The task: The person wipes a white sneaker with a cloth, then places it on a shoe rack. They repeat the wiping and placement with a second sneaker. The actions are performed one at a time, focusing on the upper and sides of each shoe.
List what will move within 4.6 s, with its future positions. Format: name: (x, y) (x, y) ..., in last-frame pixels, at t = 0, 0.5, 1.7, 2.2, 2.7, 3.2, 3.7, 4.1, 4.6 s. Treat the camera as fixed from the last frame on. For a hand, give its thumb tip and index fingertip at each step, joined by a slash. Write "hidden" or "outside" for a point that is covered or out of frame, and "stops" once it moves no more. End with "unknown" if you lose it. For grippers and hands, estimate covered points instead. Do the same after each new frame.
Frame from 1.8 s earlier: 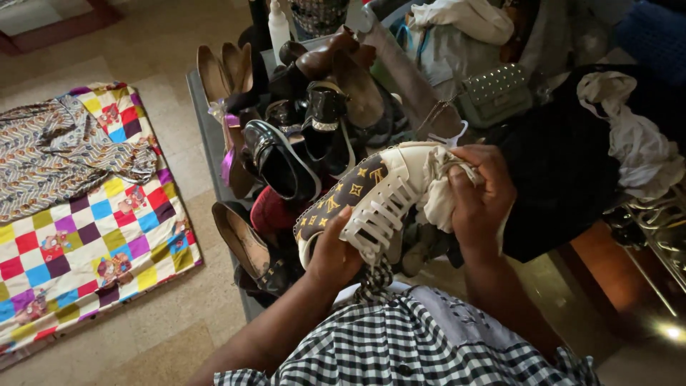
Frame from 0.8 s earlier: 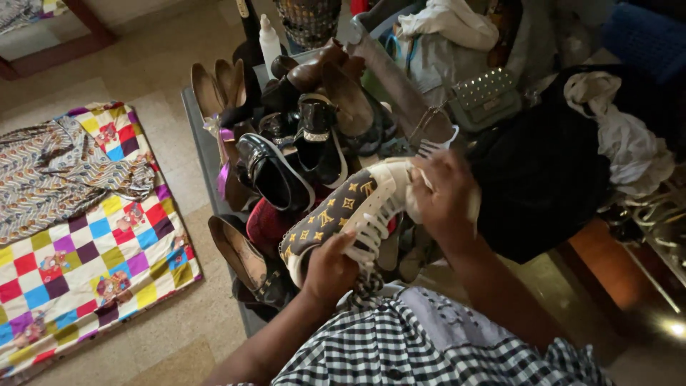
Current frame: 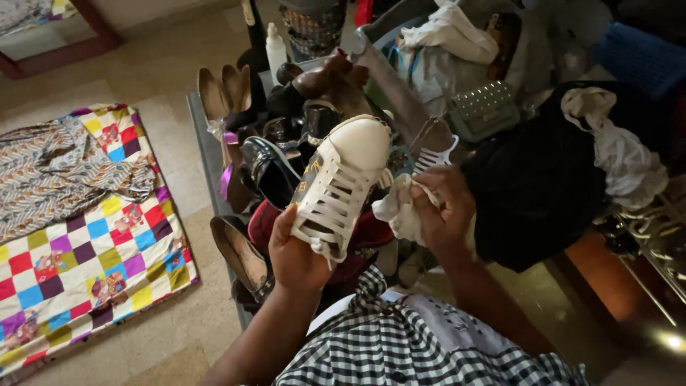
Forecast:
white sneaker with brown monogram sides: (341, 184) (363, 189) (352, 192) (335, 184) (348, 189) (335, 196) (329, 203) (336, 211) (331, 217)
off-white wiping cloth: (402, 206) (411, 181) (409, 186) (408, 213) (392, 218) (338, 224) (332, 220) (380, 196) (350, 211)
left hand: (291, 207)/(325, 184) (317, 212)/(359, 194) (318, 211)/(356, 190) (297, 210)/(331, 189) (305, 209)/(344, 188) (326, 213)/(362, 199) (335, 228)/(340, 203) (351, 250)/(360, 232) (359, 259)/(371, 241)
right hand: (413, 188)/(418, 181) (408, 162)/(412, 152) (399, 175)/(408, 157) (401, 201)/(408, 187) (376, 211)/(380, 200) (350, 210)/(348, 190) (342, 211)/(342, 199) (376, 172)/(376, 160) (340, 212)/(343, 190)

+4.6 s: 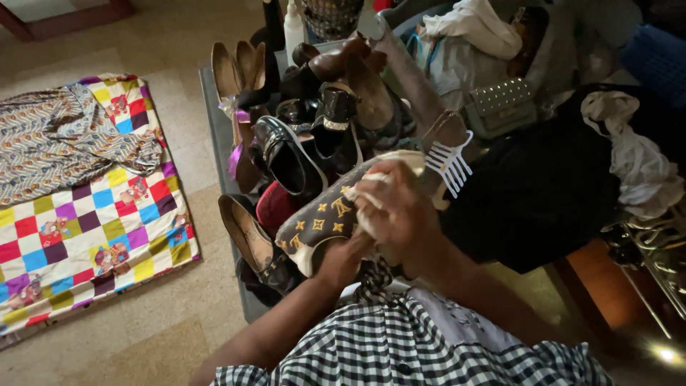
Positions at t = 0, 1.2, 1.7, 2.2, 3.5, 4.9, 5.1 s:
white sneaker with brown monogram sides: (339, 209) (328, 214) (337, 206) (363, 173) (341, 202) (364, 186) (373, 169)
off-white wiping cloth: (368, 204) hidden (387, 182) (396, 252) (381, 253) (397, 242) (402, 237)
left hand: (364, 253)/(378, 236) (365, 212)/(362, 205) (353, 245)/(362, 229) (327, 198)/(353, 173) (352, 259)/(369, 230) (359, 246)/(372, 222) (366, 225)/(383, 199)
right hand: (356, 205)/(362, 182) (348, 212)/(347, 209) (395, 182)/(393, 171) (401, 213)/(386, 217) (380, 219)/(374, 214) (395, 208)/(392, 194) (401, 199)/(399, 187)

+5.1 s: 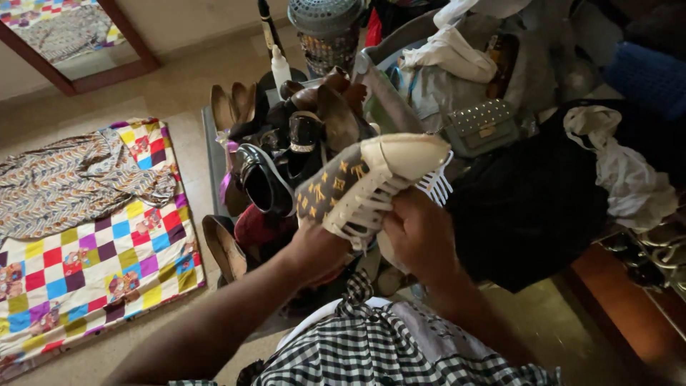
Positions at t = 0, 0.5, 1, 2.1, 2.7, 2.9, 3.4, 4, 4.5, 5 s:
white sneaker with brown monogram sides: (361, 184) (362, 169) (361, 165) (362, 180) (365, 181) (350, 176) (356, 179) (321, 169) (333, 182) (352, 180)
off-white wiping cloth: (389, 249) (442, 221) (379, 217) (384, 225) (390, 181) (370, 225) (381, 214) (366, 243) (401, 227) (378, 214)
left hand: (357, 238)/(372, 213) (359, 234)/(368, 203) (357, 236)/(380, 203) (367, 241)/(372, 213) (377, 247)/(380, 211) (372, 246)/(378, 213) (375, 248)/(379, 225) (339, 223)/(334, 179) (319, 197)/(334, 176) (361, 222)/(366, 211)
right hand: (387, 212)/(385, 201) (479, 176)/(453, 178) (369, 231)/(391, 187) (380, 201)/(380, 182) (383, 179)/(382, 165) (370, 204)/(370, 189) (379, 192)/(380, 180) (366, 228)/(361, 212) (404, 208)/(401, 186) (370, 197)/(374, 174)

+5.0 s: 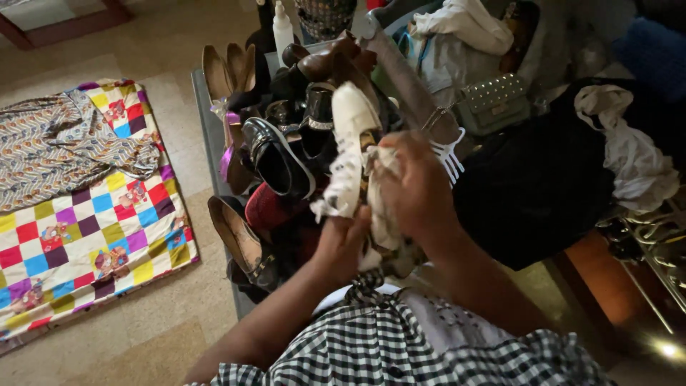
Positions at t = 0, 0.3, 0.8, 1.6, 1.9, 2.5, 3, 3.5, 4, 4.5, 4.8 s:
white sneaker with brown monogram sides: (352, 161) (345, 154) (363, 167) (320, 157) (323, 165) (349, 193) (311, 207) (295, 214) (294, 212) (312, 202) (343, 197)
off-white wiping cloth: (383, 198) (377, 219) (387, 178) (371, 233) (404, 243) (434, 224) (414, 223) (394, 216) (375, 203) (398, 229) (416, 230)
left hand: (361, 206)/(366, 194) (358, 208)/(358, 179) (374, 221)/(378, 190) (348, 205)/(344, 181) (345, 188)/(339, 173) (358, 189)/(395, 186) (369, 217)/(379, 210) (353, 211)/(380, 207) (350, 209)/(371, 213) (348, 220)/(338, 199) (361, 214)/(353, 187)
right hand: (374, 181)/(378, 156) (371, 193)/(373, 173) (377, 165)/(379, 146) (367, 217)/(371, 205) (404, 220)/(402, 211) (434, 214)/(440, 196) (414, 206)/(421, 190) (381, 210)/(387, 192) (371, 206)/(373, 190) (405, 195)/(404, 188) (428, 201)/(427, 188)

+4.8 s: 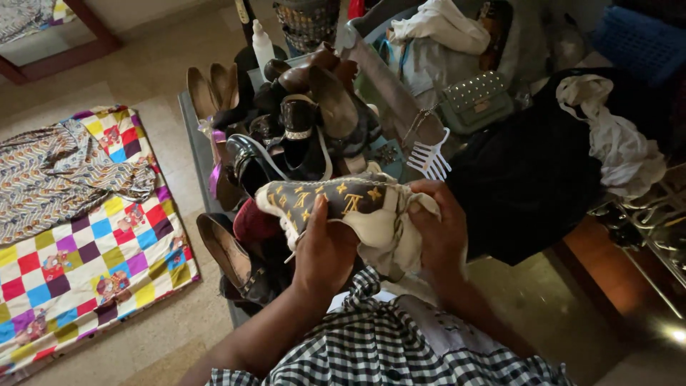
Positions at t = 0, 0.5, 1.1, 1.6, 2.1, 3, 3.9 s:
white sneaker with brown monogram sides: (330, 206) (337, 206) (369, 188) (358, 197) (353, 198) (359, 196) (344, 192)
off-white wiping cloth: (402, 234) (411, 231) (404, 226) (405, 225) (398, 224) (397, 219) (379, 214)
left hand: (348, 221)/(339, 195) (370, 227)/(380, 211) (359, 203)/(380, 191) (382, 223)/(393, 208) (368, 218)/(379, 204) (363, 218)/(382, 207) (353, 212)/(371, 209)
right hand: (412, 205)/(410, 192) (416, 209)/(419, 194) (403, 212)/(412, 197) (398, 213)/(405, 197) (395, 215)/(400, 200) (385, 214)/(388, 197) (376, 215)/(379, 202)

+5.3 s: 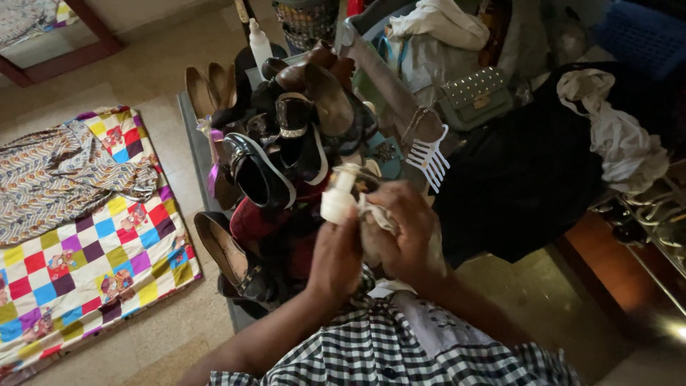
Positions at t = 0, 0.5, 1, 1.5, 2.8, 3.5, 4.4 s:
white sneaker with brown monogram sides: (348, 193) (349, 193) (330, 188) (332, 190) (341, 189) (345, 187) (340, 182)
off-white wiping cloth: (377, 220) (374, 209) (388, 236) (390, 237) (373, 240) (369, 207) (388, 244)
left hand: (342, 210)/(359, 204) (350, 214)/(365, 218) (284, 191)/(316, 182) (263, 190)/(288, 173) (323, 199)/(342, 193) (340, 203)/(356, 195) (261, 181)/(279, 165)
right hand: (369, 214)/(372, 197) (366, 202)/(371, 187) (388, 224)/(390, 209) (398, 223)/(397, 211) (359, 235)/(362, 213) (358, 215)/(358, 193) (396, 227)/(389, 203)

